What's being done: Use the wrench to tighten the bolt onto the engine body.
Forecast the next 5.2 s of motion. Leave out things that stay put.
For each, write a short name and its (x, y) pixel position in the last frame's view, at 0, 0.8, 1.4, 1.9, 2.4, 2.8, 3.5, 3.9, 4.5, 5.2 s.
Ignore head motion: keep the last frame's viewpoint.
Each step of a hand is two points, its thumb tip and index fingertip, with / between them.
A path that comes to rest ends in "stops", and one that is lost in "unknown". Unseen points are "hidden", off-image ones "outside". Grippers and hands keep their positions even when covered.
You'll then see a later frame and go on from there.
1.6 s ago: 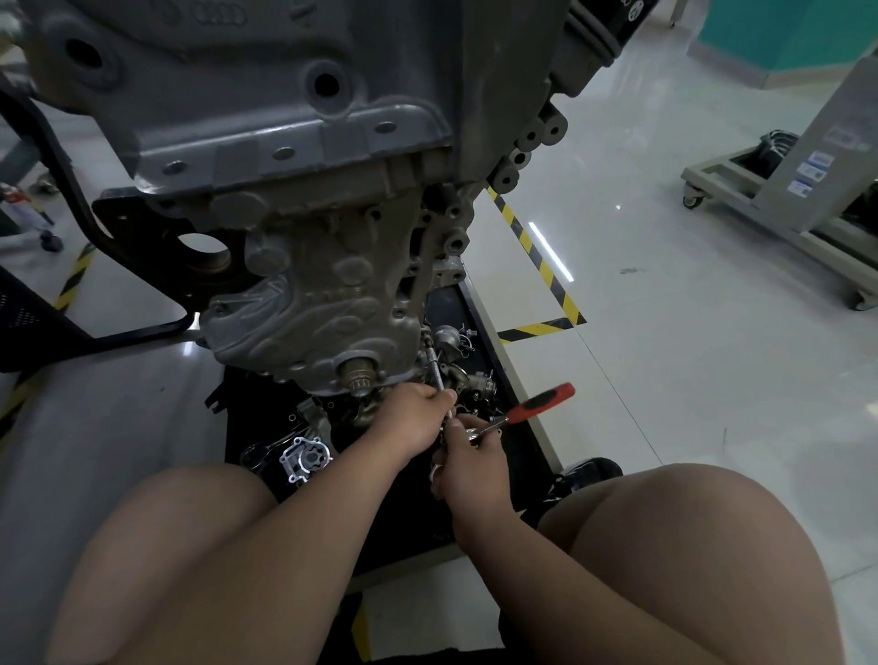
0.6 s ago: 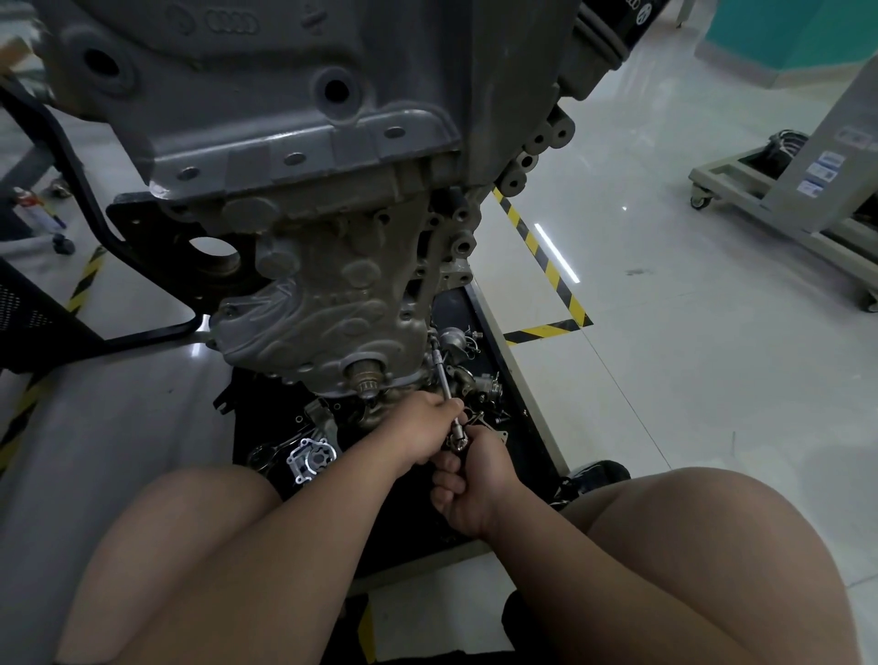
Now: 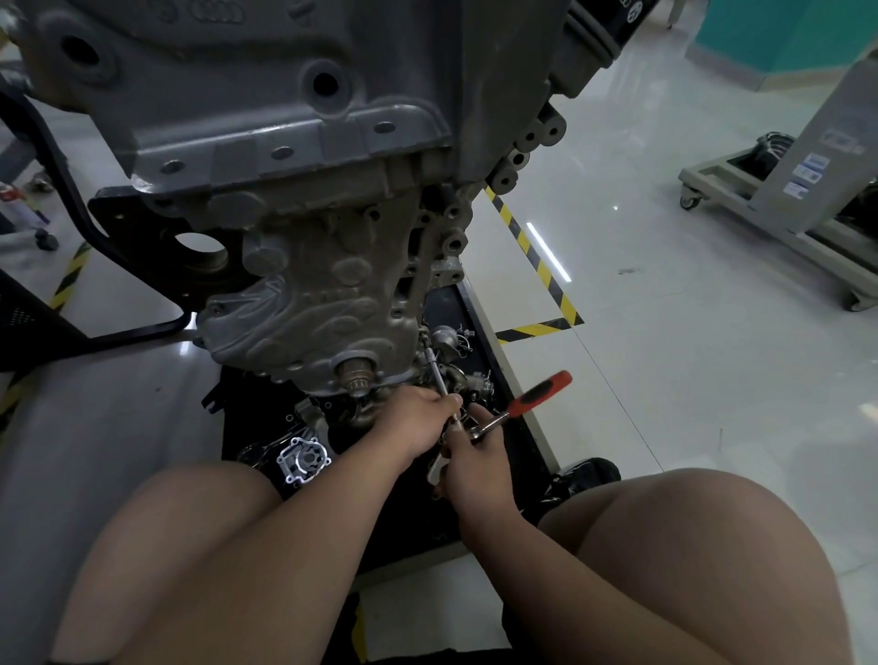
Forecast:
red-handled ratchet wrench with extension: (486, 428) (462, 434) (492, 423) (490, 429) (461, 438) (492, 431) (463, 435) (458, 437) (486, 424) (458, 439)
right hand: (451, 423)/(456, 403) (460, 419)/(452, 434) (463, 416)/(473, 398) (475, 424)/(449, 438) (467, 428)/(448, 439) (459, 423)/(442, 430) (467, 423)/(443, 443) (469, 424)/(442, 455) (450, 426)/(460, 443) (473, 425)/(444, 456)

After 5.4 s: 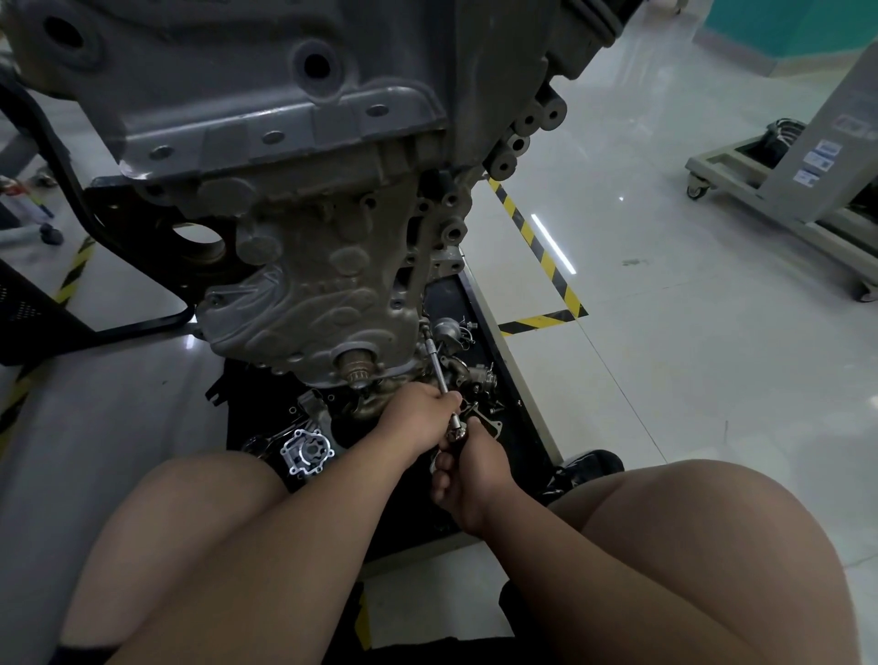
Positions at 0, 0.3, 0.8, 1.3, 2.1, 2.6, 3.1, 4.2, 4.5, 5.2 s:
red-handled ratchet wrench with extension: (457, 429) (491, 421) (487, 418) (458, 429) (469, 427) (462, 426) (458, 430) (452, 433) (453, 429) (457, 424)
left hand: (455, 391)/(459, 416) (460, 388)/(455, 415) (464, 387)/(463, 413) (453, 389)/(461, 412) (455, 389)/(457, 414) (459, 384)/(463, 408) (456, 385)/(448, 415) (448, 389)/(448, 414) (452, 391)/(442, 421) (453, 383)/(448, 414)
right hand: (470, 416)/(445, 445) (462, 413)/(445, 430) (454, 423)/(451, 411) (466, 420)/(437, 442) (443, 428)/(439, 413) (472, 417)/(446, 424) (465, 419)/(444, 429) (454, 428)/(435, 431) (458, 421)/(436, 426) (467, 415)/(440, 432)

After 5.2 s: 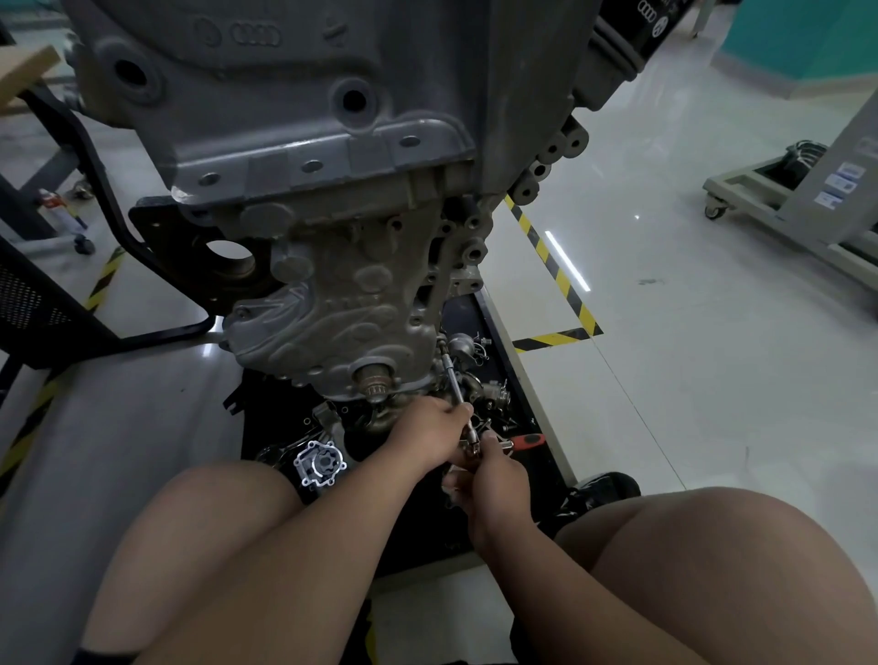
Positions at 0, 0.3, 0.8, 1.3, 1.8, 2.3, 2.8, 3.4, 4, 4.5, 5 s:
red-handled ratchet wrench with extension: (472, 441) (466, 447) (494, 447) (495, 444) (467, 447) (496, 445) (495, 446) (469, 446) (492, 436) (503, 444) (504, 445)
right hand: (482, 433)/(455, 448) (469, 441)/(448, 448) (455, 432)/(440, 443) (460, 434)/(455, 454) (477, 436)/(454, 467) (458, 434)/(444, 446) (466, 430)/(443, 446) (469, 432)/(456, 458) (463, 430)/(444, 437) (480, 426)/(445, 443) (484, 428)/(448, 448)

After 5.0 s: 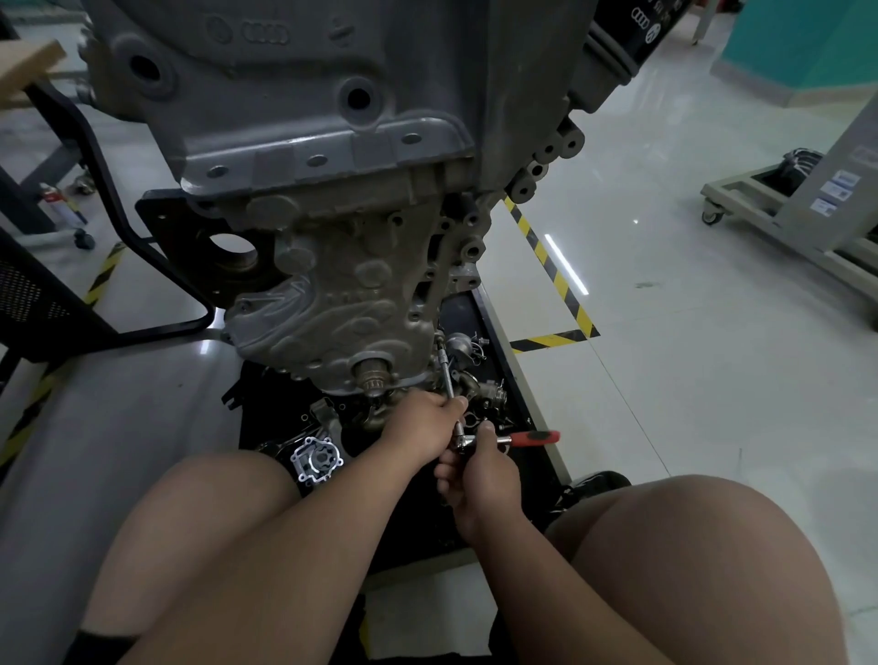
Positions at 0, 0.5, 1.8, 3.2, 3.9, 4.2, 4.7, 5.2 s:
red-handled ratchet wrench with extension: (499, 440) (481, 433) (487, 434) (499, 436) (537, 438) (556, 422) (574, 407) (567, 406)
left hand: (461, 394)/(460, 425) (467, 396)/(467, 425) (465, 394)/(462, 423) (438, 387)/(453, 371) (435, 387)/(442, 373) (437, 358)/(444, 361) (430, 380)/(441, 364) (433, 370)/(438, 363)
right hand: (479, 423)/(444, 442) (463, 425)/(453, 437) (459, 421)/(454, 448) (467, 412)/(447, 428) (487, 425)/(477, 423) (508, 415)/(496, 417) (533, 409)/(525, 425) (533, 410)/(521, 429)

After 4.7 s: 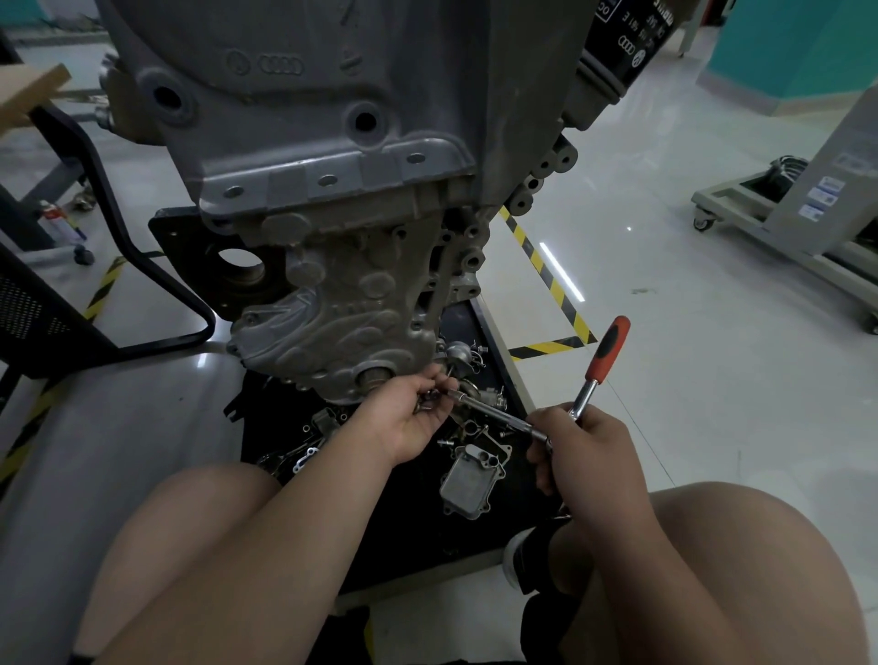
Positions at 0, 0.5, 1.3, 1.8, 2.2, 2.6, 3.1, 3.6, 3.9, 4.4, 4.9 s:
red-handled ratchet wrench with extension: (575, 411) (568, 410) (572, 414) (560, 427) (540, 411) (534, 415) (530, 416) (533, 415) (534, 414) (518, 402) (529, 410)
small metal bolt: (439, 391) (441, 391) (437, 356) (458, 341) (454, 319) (457, 313) stops
left hand: (433, 388)/(444, 372) (435, 378)/(441, 371) (433, 347)/(445, 347) (450, 326)/(463, 335) (443, 310)/(467, 313) (446, 309)/(470, 311) (448, 307)/(470, 309) (448, 313)/(469, 317) (449, 313)/(471, 317) (448, 312)/(472, 311) (446, 307)/(470, 308)
right hand: (535, 414)/(528, 429) (535, 415)/(524, 433) (534, 413)/(525, 422) (522, 417)/(511, 423) (508, 400)/(496, 407) (505, 402)/(493, 405) (503, 400)/(486, 409) (506, 399)/(485, 406) (508, 397)/(488, 405) (486, 392)/(486, 386) (495, 400)/(487, 397)

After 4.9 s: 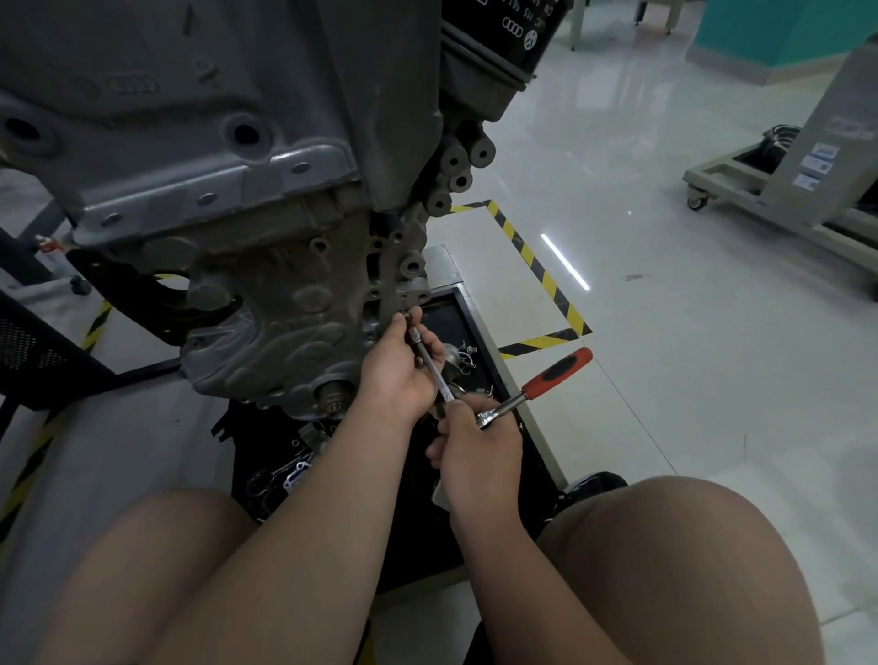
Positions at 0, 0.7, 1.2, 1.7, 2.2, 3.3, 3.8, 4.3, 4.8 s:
red-handled ratchet wrench with extension: (490, 414) (474, 404) (474, 410) (429, 429) (445, 420) (436, 425) (456, 417) (433, 431) (428, 426)
left hand: (402, 313)/(425, 312) (404, 313)/(428, 311) (399, 363)/(413, 393) (423, 375)/(438, 398) (430, 373)/(445, 397) (424, 371)/(440, 396) (426, 373)/(446, 394) (420, 379)/(442, 398) (424, 377)/(432, 403)
right hand: (450, 407)/(444, 404) (438, 396)/(442, 390) (440, 398)/(432, 401) (426, 395)/(401, 407) (407, 418)/(416, 389) (437, 403)/(410, 413) (422, 403)/(425, 386) (437, 411)/(404, 427) (436, 402)/(393, 429)

